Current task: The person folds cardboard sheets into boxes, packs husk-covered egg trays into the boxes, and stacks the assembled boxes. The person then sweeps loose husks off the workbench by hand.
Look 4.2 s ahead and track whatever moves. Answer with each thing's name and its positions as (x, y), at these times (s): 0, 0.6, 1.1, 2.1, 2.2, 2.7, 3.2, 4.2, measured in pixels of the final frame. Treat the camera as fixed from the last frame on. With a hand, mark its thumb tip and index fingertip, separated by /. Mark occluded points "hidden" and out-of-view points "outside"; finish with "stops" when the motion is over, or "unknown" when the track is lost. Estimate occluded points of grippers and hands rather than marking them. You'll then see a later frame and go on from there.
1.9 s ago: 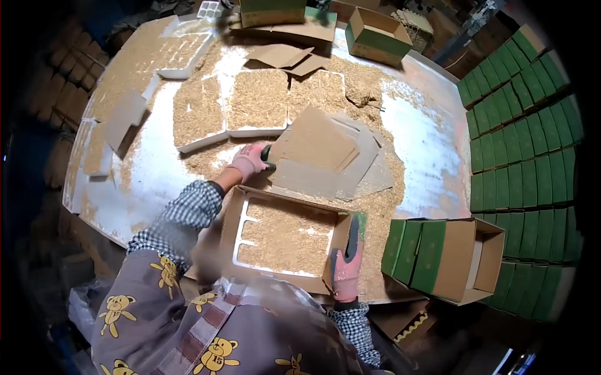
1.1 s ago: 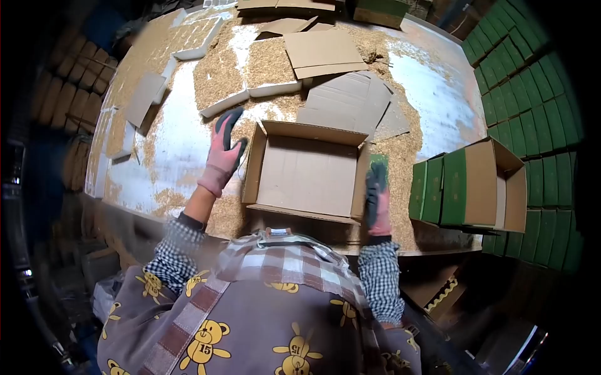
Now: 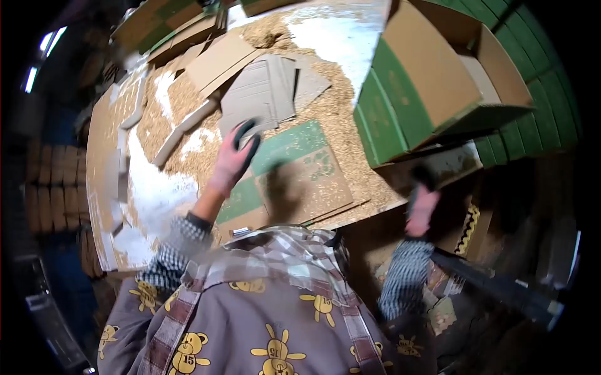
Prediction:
green and brown cardboard box: (286, 178) (254, 167) (226, 183) (217, 167) (239, 167) (273, 171) (276, 156) (272, 180)
husk-covered white egg tray: (174, 127) (174, 127) (174, 127) (174, 127) (174, 127) (152, 139) (182, 169) (235, 132)
left hand: (258, 137)/(253, 121) (224, 229)/(231, 197) (211, 197)/(215, 177) (210, 196)/(219, 180) (260, 210)/(273, 212) (176, 161)/(166, 146) (154, 177)/(156, 179) (185, 151)/(192, 144)
right hand: (418, 174)/(423, 166) (348, 119)/(338, 109) (230, 143)/(255, 103) (287, 172)/(287, 148) (269, 170)/(274, 141) (302, 177)/(305, 152) (308, 157)/(300, 134) (307, 156)/(310, 120)

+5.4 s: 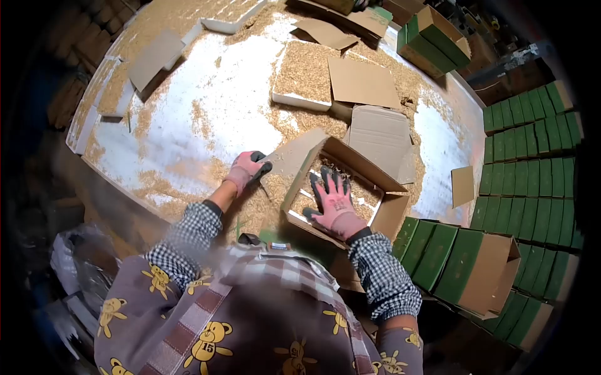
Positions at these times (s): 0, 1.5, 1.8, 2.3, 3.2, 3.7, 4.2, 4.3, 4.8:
green and brown cardboard box: (343, 195) (401, 237) (511, 282) (505, 277) stops
green and brown cardboard box: hidden hidden (353, 259) (353, 259) (338, 163) (416, 217) (308, 151) (268, 138) (261, 213)
cardboard liner sheet: (293, 157) (383, 244) hidden hidden hidden hidden hidden hidden hidden
left hand: (268, 166)/(265, 162) (335, 202)/(347, 177) (498, 293)/(515, 250) (366, 255)/(375, 232) (237, 183)/(248, 156) (400, 216)/(396, 207) (271, 176)/(260, 153) (226, 170)/(225, 149) (200, 182)/(208, 142)
right hand: (311, 213)/(319, 179) (433, 290)/(446, 256) (491, 333)/(497, 323) (420, 299)/(425, 293) (361, 239)/(364, 235) (409, 255)/(407, 248) (292, 207)/(312, 197) (266, 182)/(265, 177) (342, 230)/(346, 214)

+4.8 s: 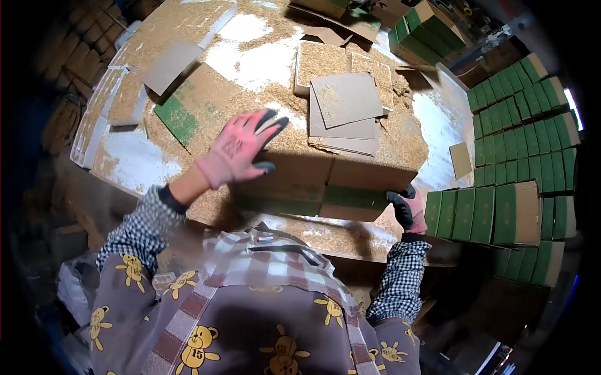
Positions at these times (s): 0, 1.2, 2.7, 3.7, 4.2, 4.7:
green and brown cardboard box: (324, 186) (307, 180) (294, 166) (340, 180) (342, 153) (383, 197)
husk-covered white egg tray: (128, 101) (128, 101) (159, 153) (343, 192) (336, 186) hidden
cardboard liner sheet: (172, 66) (172, 66) (172, 66) (172, 66) (199, 81) (353, 192)
left hand: (271, 160)/(283, 121) (266, 169)/(267, 154) (132, 184)/(139, 177) (316, 194)/(322, 188) (190, 90)/(181, 85) (327, 219)/(333, 209)
right hand: (387, 194)/(385, 182) (319, 229)/(346, 189) (354, 190)/(358, 168) (371, 187)/(385, 157) (384, 187)/(398, 173) (388, 182)/(383, 177)

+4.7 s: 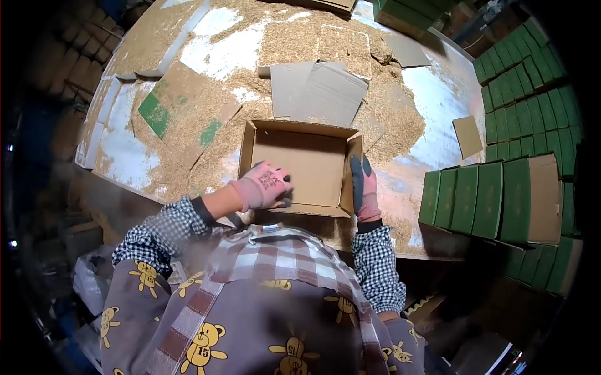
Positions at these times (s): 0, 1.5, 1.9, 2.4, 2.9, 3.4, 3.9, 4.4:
green and brown cardboard box: (488, 202) (488, 202) (505, 206) (509, 193) (512, 181) stops
green and brown cardboard box: (531, 200) (531, 227) (529, 208) (532, 194) (534, 177) stops
green and brown cardboard box: (300, 171) (556, 208) (557, 210) (540, 187) (547, 185) (554, 183) (560, 181) (560, 181)
green and brown cardboard box: (188, 112) hidden hidden hidden (193, 122) (200, 106) (271, 167) (245, 153)
stack of green boxes: (448, 199) (448, 199) (457, 204) (478, 199) (475, 184) stops
left hand: (282, 202)/(290, 191) (543, 241)/(565, 222) (542, 219)/(560, 210) (526, 230)/(534, 220) (188, 150)/(178, 150) (173, 143)/(173, 143) (198, 176)/(218, 158) (200, 175)/(218, 158)
right hand: (353, 158)/(352, 153) (531, 251)/(535, 246) (454, 232)/(477, 235) (470, 205)/(477, 211) (307, 184)/(304, 176) (244, 85)/(249, 82) (345, 138)/(372, 121) (285, 128)/(305, 98)

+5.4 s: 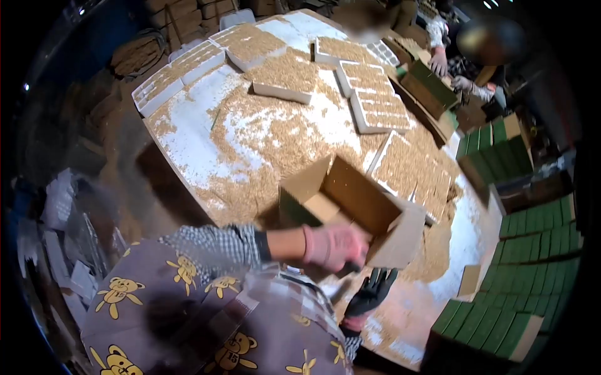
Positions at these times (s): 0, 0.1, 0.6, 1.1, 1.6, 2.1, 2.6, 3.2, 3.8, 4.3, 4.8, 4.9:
green and brown cardboard box: (346, 211) (337, 226) (327, 228) (352, 235) (360, 256) (360, 254) (372, 261) (363, 262) (437, 306) hidden (517, 357) (512, 359)
husk-covered white egg tray: (285, 78) (285, 78) (285, 83) (294, 178) (301, 189) (365, 256) (366, 261) hidden hidden hidden hidden hidden
cardboard liner sheet: (404, 225) (404, 225) (404, 225) (404, 225) (404, 225) (404, 225) (439, 243) (359, 265) (424, 281) hidden hidden hidden
left hand: (342, 266)/(354, 271) (336, 283)/(344, 285) (294, 109)/(298, 93) (269, 156)/(266, 141) (255, 168)/(267, 157) (339, 237)/(342, 216) (335, 240)/(348, 223) (346, 251)/(365, 243) (405, 278)/(412, 274) unknown
right hand: (373, 282)/(386, 269) (368, 270)/(386, 258) (351, 285)/(370, 271) (372, 282)/(386, 264) (371, 281)/(393, 265) (377, 297)/(403, 270) (436, 272)/(445, 268) (391, 299)/(406, 289) (440, 343)/(449, 325) (504, 372)/(508, 366) outside (469, 373)/(472, 374)

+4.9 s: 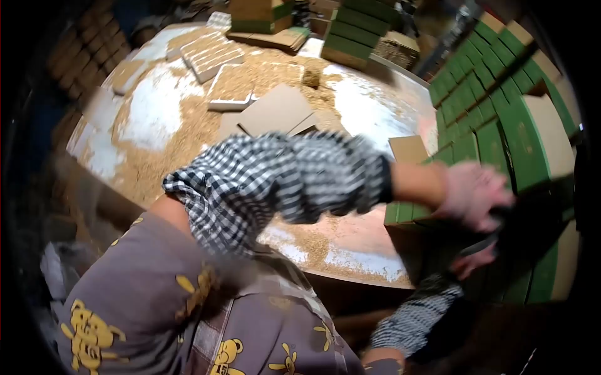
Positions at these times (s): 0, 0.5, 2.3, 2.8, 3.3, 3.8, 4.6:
flat green and brown cardboard boxes: hidden (250, 49) (266, 33) (228, 133) (202, 169) stops
husk-covered white egg tray: (94, 103) (94, 103) (94, 103) (94, 103) (94, 103) (94, 103) (105, 109)
husk-covered white egg tray: (121, 79) (121, 79) (121, 79) (121, 79) (121, 79) (148, 63) (176, 65)
left hand: (481, 230)/(494, 204) (218, 217)/(222, 201) (209, 135)/(202, 123) (203, 145)/(197, 136) unknown
right hand: (485, 240)/(494, 239) (256, 184)/(275, 175) (280, 35)/(281, 38) (303, 169)/(306, 161) unknown

